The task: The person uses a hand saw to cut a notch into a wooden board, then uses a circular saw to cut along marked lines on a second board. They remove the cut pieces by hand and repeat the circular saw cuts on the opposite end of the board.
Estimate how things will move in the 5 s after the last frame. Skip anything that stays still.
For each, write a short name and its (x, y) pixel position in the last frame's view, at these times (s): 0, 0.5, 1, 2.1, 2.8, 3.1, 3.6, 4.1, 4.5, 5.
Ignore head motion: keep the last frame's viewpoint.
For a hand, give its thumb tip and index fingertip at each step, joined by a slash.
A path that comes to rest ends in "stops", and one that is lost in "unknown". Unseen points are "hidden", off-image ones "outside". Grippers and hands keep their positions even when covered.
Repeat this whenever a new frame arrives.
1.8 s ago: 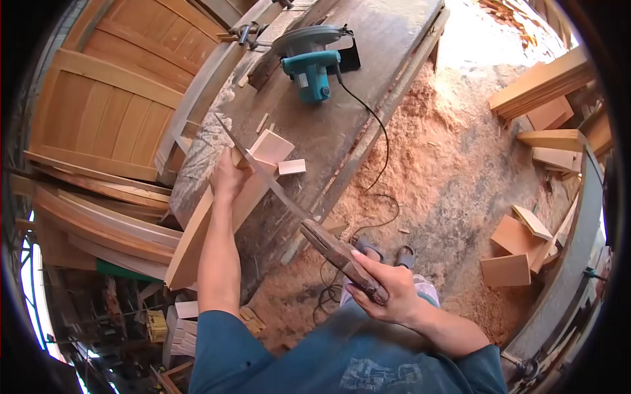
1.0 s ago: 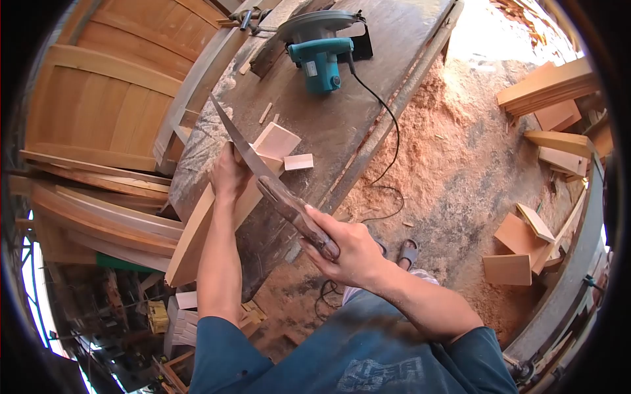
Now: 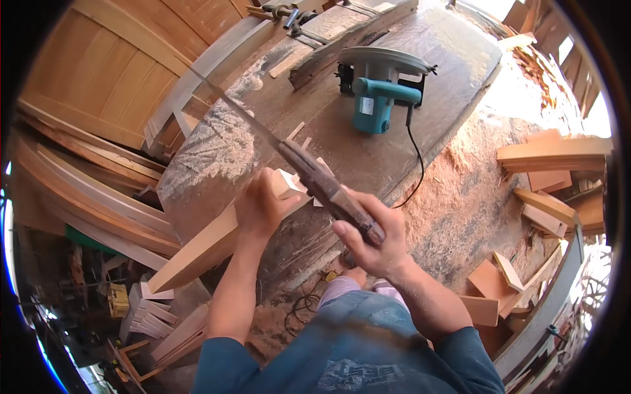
hand saw with wooden handle: (281, 148) (230, 149) (234, 156) stops
pale wooden board with notched tenon: (219, 239) (235, 256) (227, 249) (221, 242) (318, 305) (343, 341) (377, 389) (381, 368) (386, 368) (385, 371)
left hand: (293, 198)/(273, 179) (284, 252)/(270, 240) (292, 257)/(259, 239) (407, 340)/(405, 339) (386, 385)/(375, 374) outside outside outside outside outside
right hand: (332, 227)/(341, 189) (255, 185)/(254, 171) (316, 177)/(304, 166) (276, 260)/(247, 236) (385, 373)/(376, 366) (347, 376)/(341, 369) (376, 356)/(377, 346) (450, 284)/(452, 281) (414, 297)/(411, 284) (419, 305)/(417, 294)

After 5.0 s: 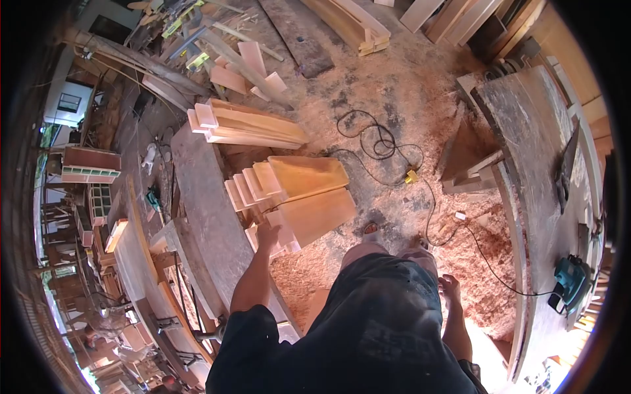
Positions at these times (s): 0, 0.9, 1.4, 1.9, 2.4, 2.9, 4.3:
wide yellowish wooden board with marked lines: hidden outside outside (398, 388) (419, 369) (447, 338) (528, 169)
left hand: (280, 227)/(272, 228) (391, 285)/(394, 281) (429, 324)/(431, 313) (374, 327)/(364, 320) (381, 313)/(375, 304) (405, 275)/(397, 276) (552, 188)/(547, 184)
right hand: (438, 279)/(441, 276) (418, 357)/(414, 357) outside outside (437, 382)/(435, 383) (451, 382)/(453, 381) (535, 258)/(542, 270)

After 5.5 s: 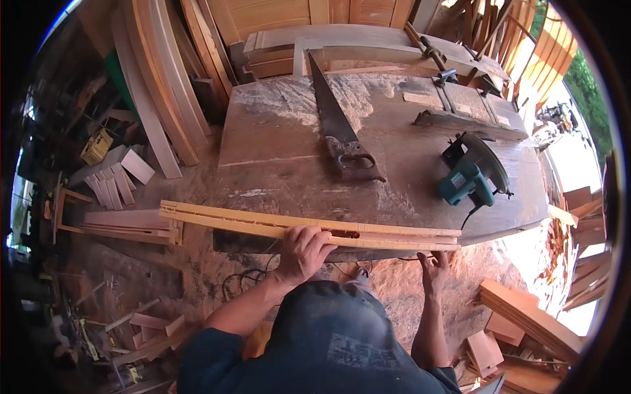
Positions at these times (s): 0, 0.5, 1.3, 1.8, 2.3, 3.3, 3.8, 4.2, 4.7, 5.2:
hand saw with wooden handle: (336, 123) (336, 123) (336, 123) (337, 125) (280, 126) stops
teal circular saw: (473, 175) (473, 175) (473, 175) (471, 173) (480, 237) (408, 283) (408, 280) (407, 278) stops
wide yellowish wooden board with marked lines: (311, 230) (307, 232) (313, 222) (320, 223) (320, 223) (324, 227) (329, 228) stops
left hand: (329, 248)/(327, 236) (223, 226)/(211, 213) (204, 197)/(189, 202) (356, 186)/(354, 169) (250, 172)/(260, 164) (382, 240)/(386, 185) stops
right hand: (421, 254)/(431, 247) (423, 256)/(432, 245) (422, 237)/(434, 233) (475, 185)/(478, 170) (494, 234)/(492, 232) (402, 290)/(412, 285) (404, 289)/(412, 287) (403, 287)/(412, 284) stops

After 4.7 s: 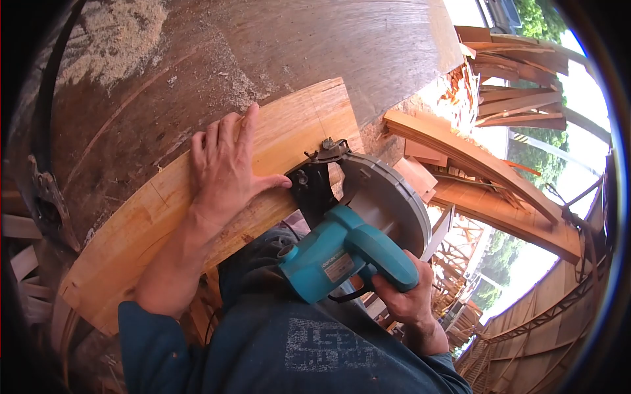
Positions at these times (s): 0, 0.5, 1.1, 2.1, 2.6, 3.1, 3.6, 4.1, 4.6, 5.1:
teal circular saw: (351, 230) (350, 229) (347, 224) (347, 219) (344, 212) (341, 203) (339, 195) (336, 186) (333, 171) (328, 156)
wide yellowish wooden board with marked lines: (202, 205) (202, 205) (199, 207) (192, 208) (193, 206) (192, 202) (189, 199) (175, 195) (166, 194) (159, 187)
right hand: (371, 279)/(378, 265) (374, 277)/(378, 266) (371, 275)/(378, 260) (371, 272)/(379, 257) (371, 267)/(376, 249) (368, 258)/(377, 244) (367, 252)/(375, 238) (366, 245)/(375, 231) (362, 231)/(373, 217) (357, 211)/(370, 200)

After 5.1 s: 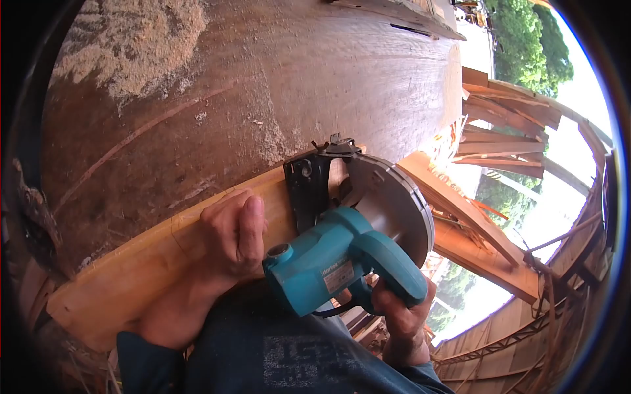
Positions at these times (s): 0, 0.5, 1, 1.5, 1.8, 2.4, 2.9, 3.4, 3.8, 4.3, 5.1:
teal circular saw: (349, 233) (350, 225) (349, 218) (350, 207) (349, 179) (436, 168) (429, 105) stops
wide yellowish wooden board with marked lines: (192, 251) (188, 245) (181, 242) (170, 238) (163, 265) (239, 260) (232, 234) (206, 223) stops
thin rectangular wooden offcut: hidden hidden hidden hidden hidden (350, 181) (350, 181) (361, 181) (350, 257) hidden hidden
left hand: (248, 199)/(258, 206) (248, 207)/(261, 232) (227, 211)/(257, 232) (197, 222)/(249, 221) (164, 229)/(227, 180) (253, 170)/(243, 184) (292, 164)/(267, 172) (373, 168)/(362, 150) (353, 251)/(348, 241) (128, 234)/(97, 224) unknown
right hand: (374, 294)/(381, 282) (376, 291)/(383, 275) (379, 284)/(384, 270) (384, 278)/(387, 260) (391, 245)/(393, 216) (477, 206)/(481, 191) (443, 134)/(452, 116) (360, 234)/(372, 215) (381, 267)/(381, 241) (488, 237)/(481, 224) (349, 235)/(344, 224)

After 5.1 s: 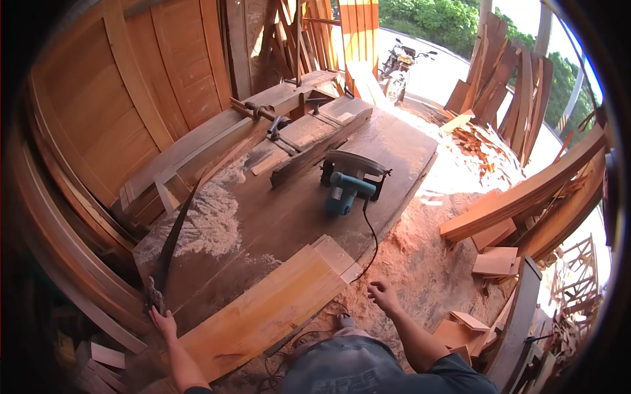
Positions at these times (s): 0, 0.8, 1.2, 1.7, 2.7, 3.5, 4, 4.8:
teal circular saw: (351, 182) (351, 182) (351, 182) (347, 181) (346, 182) (376, 285) (338, 293) (332, 291)
wide yellowish wooden board with marked lines: (264, 310) (239, 309) (258, 302) (260, 304) (260, 304) (267, 304) (261, 312) (269, 313)
left hand: (165, 313)/(154, 306) (140, 353)/(143, 354) (177, 334)/(161, 336) (375, 281)/(366, 256) (327, 287)/(327, 286) (303, 244)/(305, 242) (302, 274)/(275, 244) (294, 279)/(273, 245)
right hand: (369, 287)/(369, 285) (323, 226)/(332, 232) (319, 232)/(327, 225) (347, 191)/(348, 175) (342, 188)/(344, 181) (384, 291)/(385, 278) (331, 304)/(336, 291) (327, 304)/(333, 295)

